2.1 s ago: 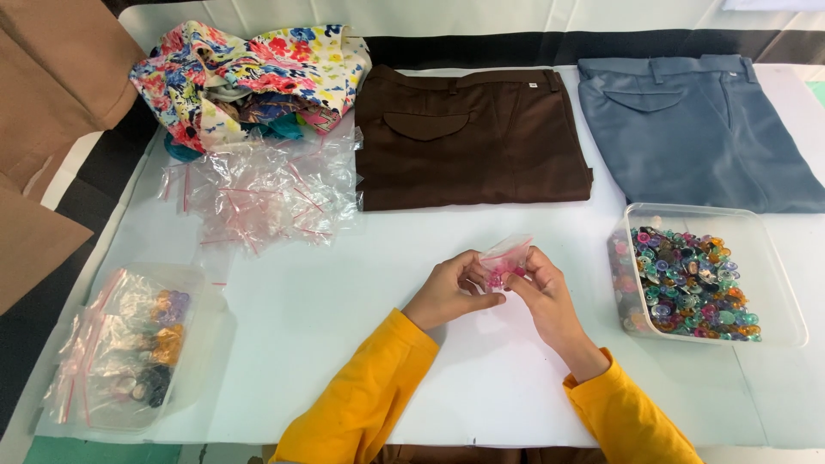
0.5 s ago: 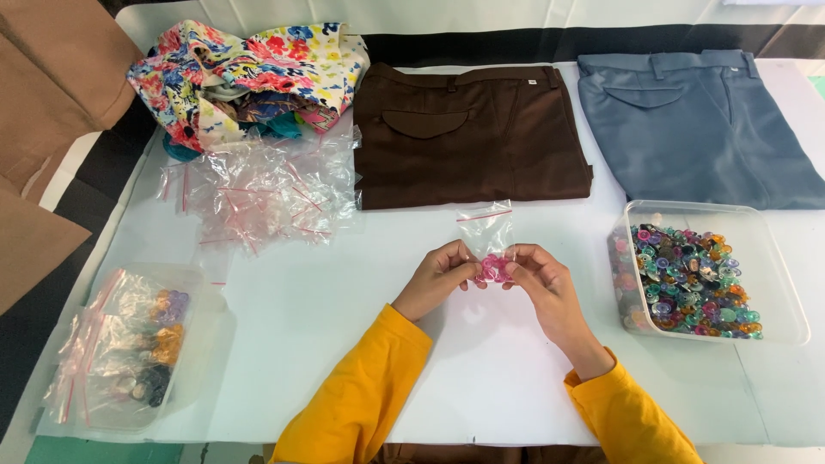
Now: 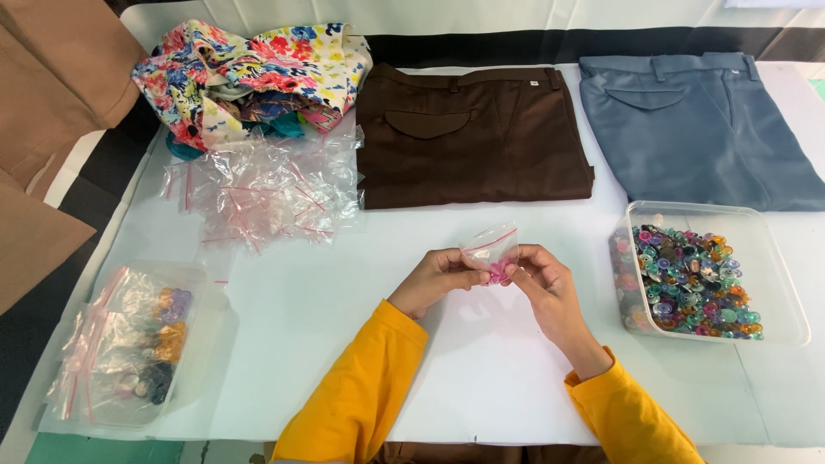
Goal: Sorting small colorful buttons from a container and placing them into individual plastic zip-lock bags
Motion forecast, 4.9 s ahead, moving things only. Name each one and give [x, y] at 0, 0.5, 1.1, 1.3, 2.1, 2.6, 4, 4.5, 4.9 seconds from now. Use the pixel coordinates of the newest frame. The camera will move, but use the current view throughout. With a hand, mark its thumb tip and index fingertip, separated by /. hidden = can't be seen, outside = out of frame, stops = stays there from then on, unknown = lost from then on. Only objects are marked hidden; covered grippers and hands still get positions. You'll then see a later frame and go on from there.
zip-lock bag of pink buttons: [492, 258] [498, 257] [492, 267] [496, 268] [494, 259] [497, 258] [502, 254] [514, 261] [515, 261]
left hand: [488, 277]/[488, 274] [490, 277]/[492, 261] [485, 280]/[485, 274] [489, 277]/[492, 270] [488, 278]/[488, 270] [495, 286]/[492, 278] [488, 267]/[493, 253] [495, 281]/[498, 264] [494, 280]/[496, 273]

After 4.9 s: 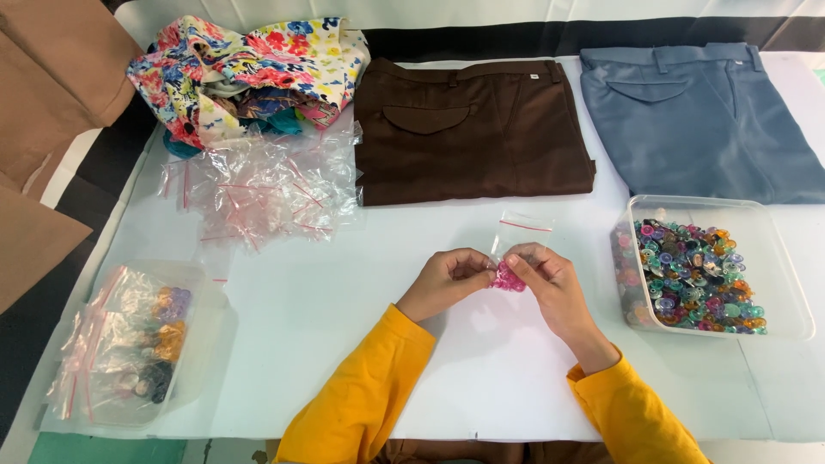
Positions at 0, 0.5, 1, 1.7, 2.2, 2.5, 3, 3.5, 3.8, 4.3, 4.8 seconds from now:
zip-lock bag of pink buttons: [516, 258] [515, 271] [517, 271] [518, 269] [509, 262] [506, 265] [505, 262] [504, 265] [501, 273] [496, 274] [495, 270]
right hand: [507, 256]/[502, 262] [501, 268]/[502, 262] [504, 272]/[500, 268] [502, 266]/[499, 258] [514, 262]/[507, 245] [507, 272]/[509, 258] [508, 266]/[508, 253] [504, 274]/[503, 252] [510, 266]/[506, 255] [492, 280]/[490, 255] [504, 266]/[498, 254]

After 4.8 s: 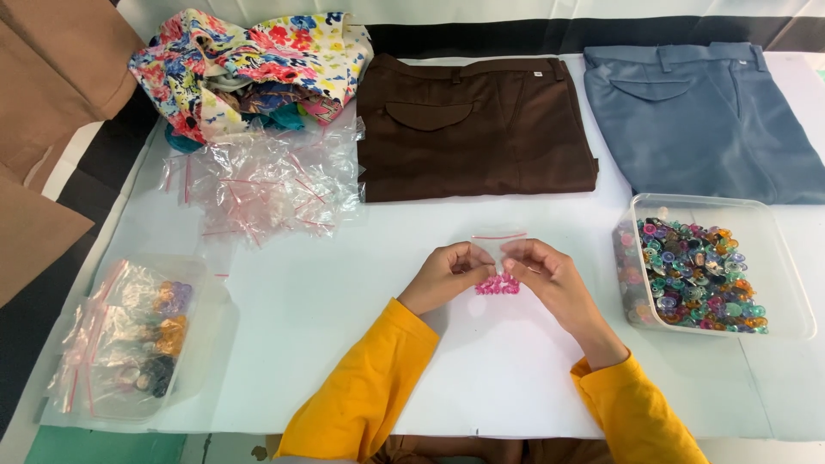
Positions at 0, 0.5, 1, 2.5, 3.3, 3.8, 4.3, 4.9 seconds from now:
left hand: [493, 272]/[493, 266] [489, 274]/[490, 272] [482, 255]/[480, 261] [489, 267]/[486, 264] [491, 268]/[490, 264] [493, 269]/[490, 266] [480, 259]/[479, 257] [492, 264]/[490, 263]

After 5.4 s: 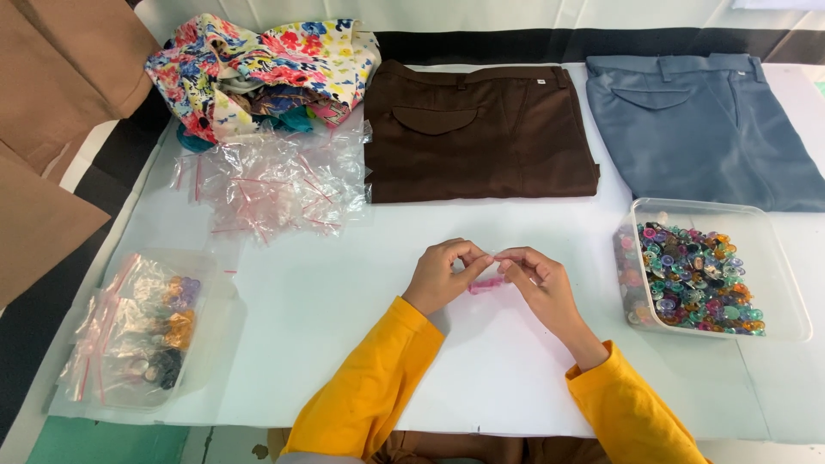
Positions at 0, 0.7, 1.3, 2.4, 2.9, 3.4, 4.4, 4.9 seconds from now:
zip-lock bag of pink buttons: [489, 275] [413, 317] [130, 299] [152, 298] [151, 297] [170, 287] [152, 288] [161, 287]
left hand: [489, 261]/[489, 266] [414, 300]/[414, 295] [125, 315]/[120, 318] [135, 329]/[83, 308] [125, 333]/[71, 298] [163, 364]/[85, 296] [121, 352]/[73, 286] [120, 357]/[87, 330]
right hand: [502, 261]/[495, 257] [424, 290]/[414, 294] [150, 266]/[143, 262] [187, 264]/[178, 256] [186, 266]/[161, 239] [213, 324]/[221, 316] [179, 346]/[197, 320] [188, 330]/[205, 316]

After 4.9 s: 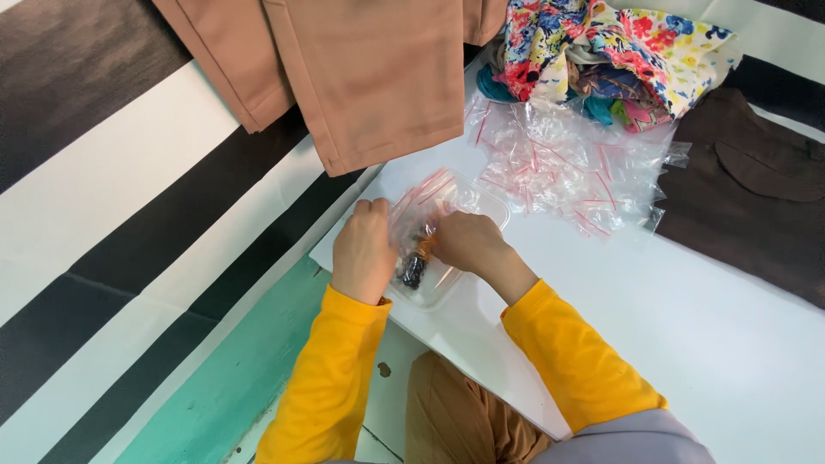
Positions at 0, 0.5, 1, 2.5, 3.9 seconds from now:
zip-lock bag of orange buttons: [423, 241] [422, 255] [428, 264] [407, 276] [431, 256]
left hand: [390, 246]/[382, 212] [389, 257]/[374, 214] [386, 260]/[377, 215] [383, 265]/[372, 229] [410, 226]/[403, 225]
right hand: [433, 252]/[446, 248] [428, 275]/[438, 251] [432, 275]/[423, 251] [431, 284]/[427, 271] [445, 263]/[458, 253]

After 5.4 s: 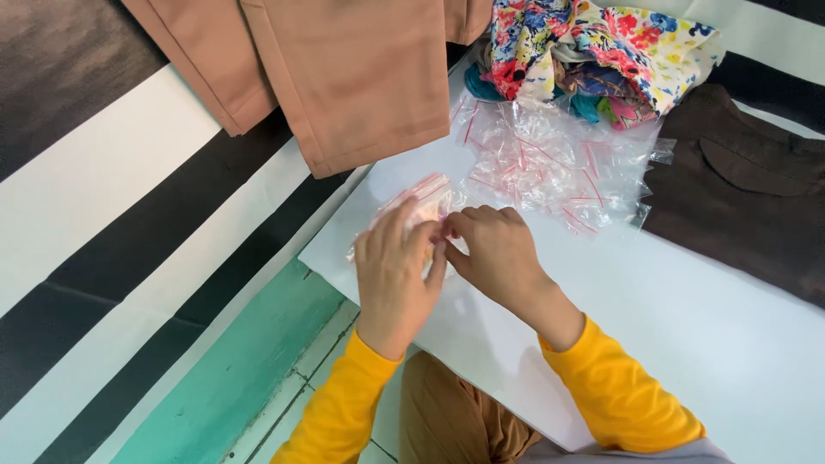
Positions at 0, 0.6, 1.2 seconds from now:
left hand: [440, 243]/[436, 228] [491, 310]/[487, 281] [591, 344]/[584, 304]
right hand: [448, 241]/[450, 234] [492, 302]/[487, 273] [602, 335]/[596, 302]

